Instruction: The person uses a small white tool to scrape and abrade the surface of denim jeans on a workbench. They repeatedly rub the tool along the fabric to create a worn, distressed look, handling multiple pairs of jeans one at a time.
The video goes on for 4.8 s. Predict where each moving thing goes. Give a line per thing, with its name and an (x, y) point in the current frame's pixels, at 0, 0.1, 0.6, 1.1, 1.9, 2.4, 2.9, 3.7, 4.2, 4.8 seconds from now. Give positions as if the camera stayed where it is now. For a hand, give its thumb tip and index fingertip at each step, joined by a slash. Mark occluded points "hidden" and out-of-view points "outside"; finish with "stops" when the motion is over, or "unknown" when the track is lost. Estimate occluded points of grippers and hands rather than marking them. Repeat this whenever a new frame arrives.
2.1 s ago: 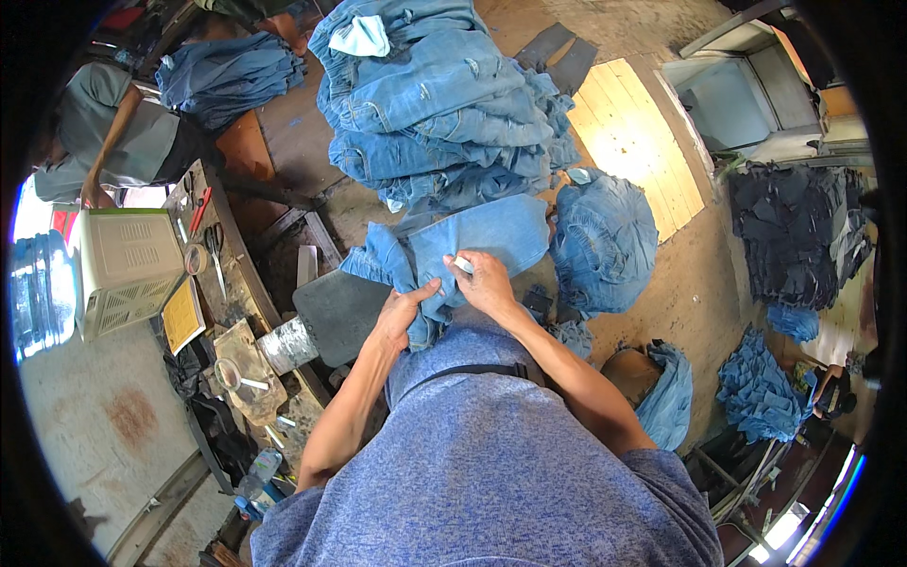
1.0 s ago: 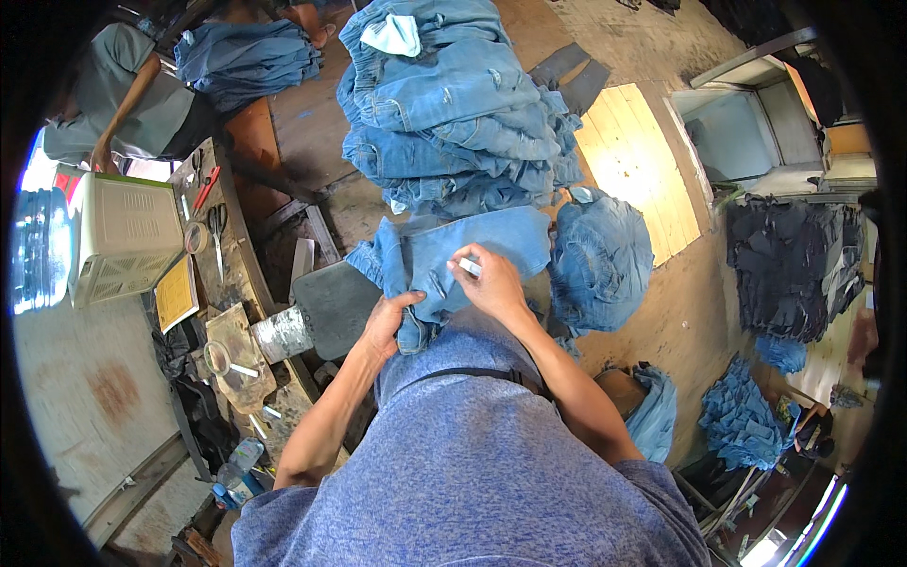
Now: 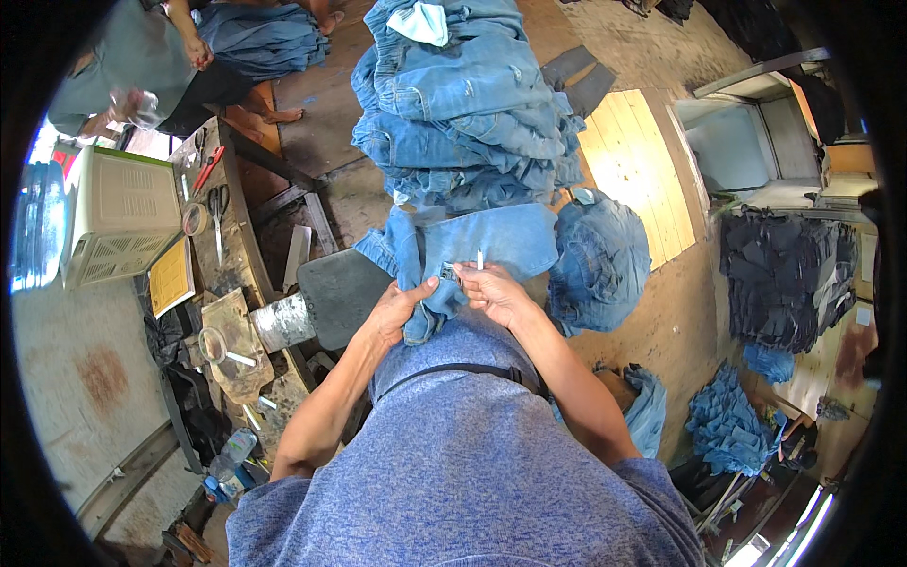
small white scraping tool: (479, 261) (475, 265) (467, 267) (472, 251) (494, 238) (508, 243) (501, 249) (497, 250) (497, 251) (512, 247)
light blue denim jeans: (453, 251) (453, 251) (454, 249) (455, 246) (463, 252) (483, 243) (484, 232) (483, 237) stops
left hand: (437, 279)/(436, 272) (438, 280)/(437, 272) (439, 281)/(436, 271) (438, 297)/(440, 278) (432, 295)/(436, 275) (478, 254)/(480, 261) (467, 261)/(465, 261) (473, 263)/(466, 250) (469, 261)/(463, 255) (470, 265)/(466, 259)
right hand: (454, 266)/(454, 271) (450, 269)/(451, 274) (441, 273)/(446, 275) (469, 245)/(472, 254) (499, 244)/(506, 242) (490, 239)/(503, 269) (498, 247)/(501, 246) (477, 252)/(478, 262) (481, 253)/(479, 258) (493, 252)/(491, 257)

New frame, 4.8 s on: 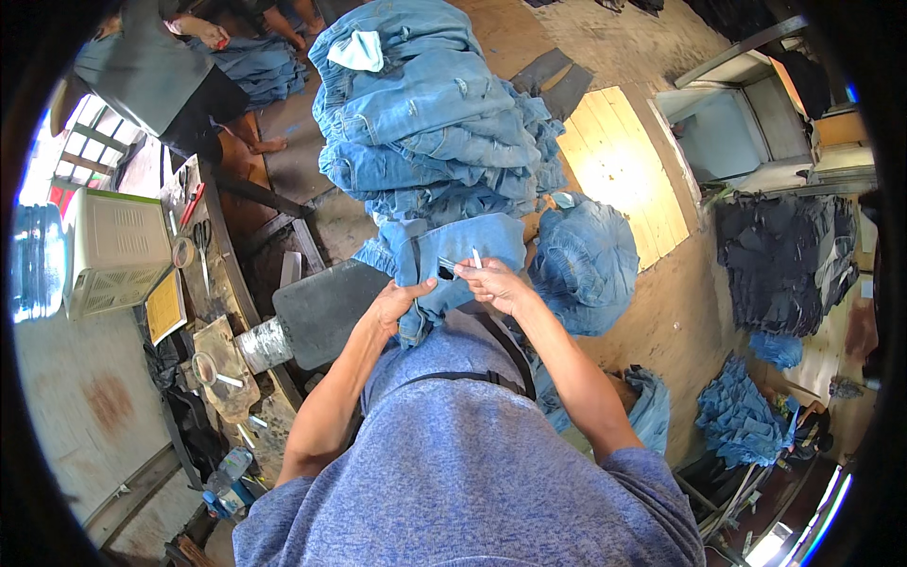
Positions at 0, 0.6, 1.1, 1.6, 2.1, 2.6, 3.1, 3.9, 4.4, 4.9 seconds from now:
small white scraping tool: (476, 259) (467, 266) (476, 260) (468, 259) (476, 260) (463, 265) (470, 261) (552, 261) (597, 235) (752, 252)
light blue denim jeans: (442, 254) (442, 255) (446, 252) (443, 255) (448, 260) (443, 258) (450, 262) (445, 275) (451, 270) (620, 160)
left hand: (434, 281)/(433, 274) (437, 279)/(438, 272) (434, 281)/(437, 277) (434, 280)/(436, 274) (428, 301)/(431, 285) (421, 298)/(429, 282) (424, 297)/(433, 287) (403, 293)/(411, 284) (380, 272)/(388, 270) (592, 83)/(588, 87)
right hand: (456, 267)/(456, 271) (445, 276)/(448, 278) (456, 265)/(459, 269) (447, 271)/(458, 274) (471, 264)/(481, 259) (461, 265)/(467, 261) (469, 264)/(474, 260) (530, 243)/(537, 259) (578, 230)/(585, 236) (747, 225)/(743, 224)

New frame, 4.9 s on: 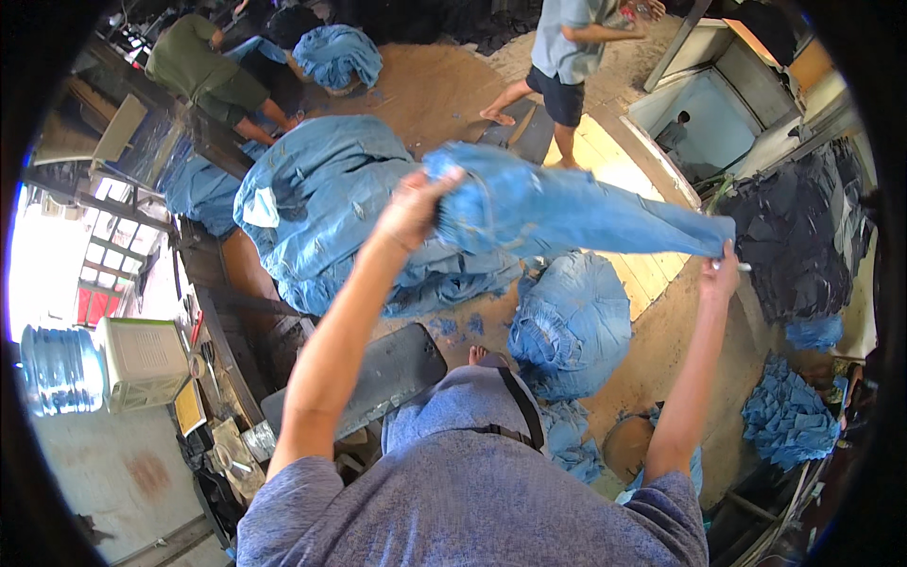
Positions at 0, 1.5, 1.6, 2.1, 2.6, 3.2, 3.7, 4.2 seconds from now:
small white scraping tool: (740, 266) (577, 327) (588, 323) (576, 329) (488, 369) (430, 425) (489, 361) (625, 309)
light blue denim jeans: (567, 213) (365, 218) stops
light blue denim jeans: (571, 320) (566, 321) (569, 321) (570, 321) (534, 330) (399, 369) (389, 368) (452, 339)
left hand: (454, 172)/(461, 173) (329, 287)/(394, 219) (320, 305)/(399, 213) (406, 326)/(418, 326) (473, 283)/(493, 296) (305, 364)/(327, 361) (291, 395)/(271, 389) (472, 386)/(464, 336)
right hand: (727, 238)/(723, 237) (574, 336)/(581, 329) (578, 329)/(587, 324) (567, 339)/(579, 334) (471, 376)/(491, 360) (406, 423)/(414, 421) (506, 323)/(489, 326) (599, 271)/(602, 282)

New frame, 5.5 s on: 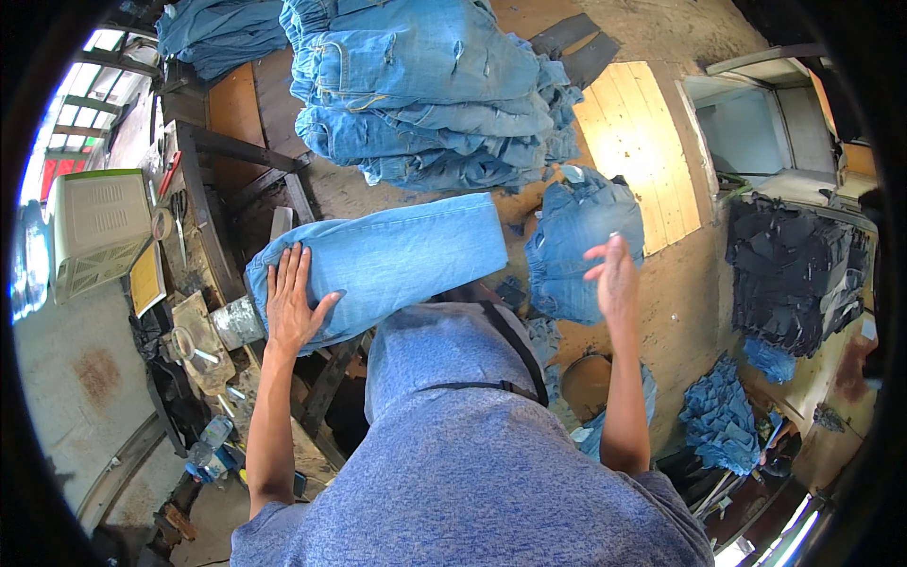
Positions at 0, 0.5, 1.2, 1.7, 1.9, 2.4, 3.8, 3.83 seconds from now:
small white scraping tool: (614, 237) (427, 244) (427, 278) (417, 246) stops
light blue denim jeans: (385, 265) (401, 252) (391, 259) (385, 259) stops
left hand: (340, 296)/(304, 248) (412, 224)/(402, 222) (416, 217)/(408, 217) stops
right hand: (600, 239)/(598, 249) (427, 258)/(430, 244) (428, 287)/(426, 276) (421, 258)/(420, 251) stops

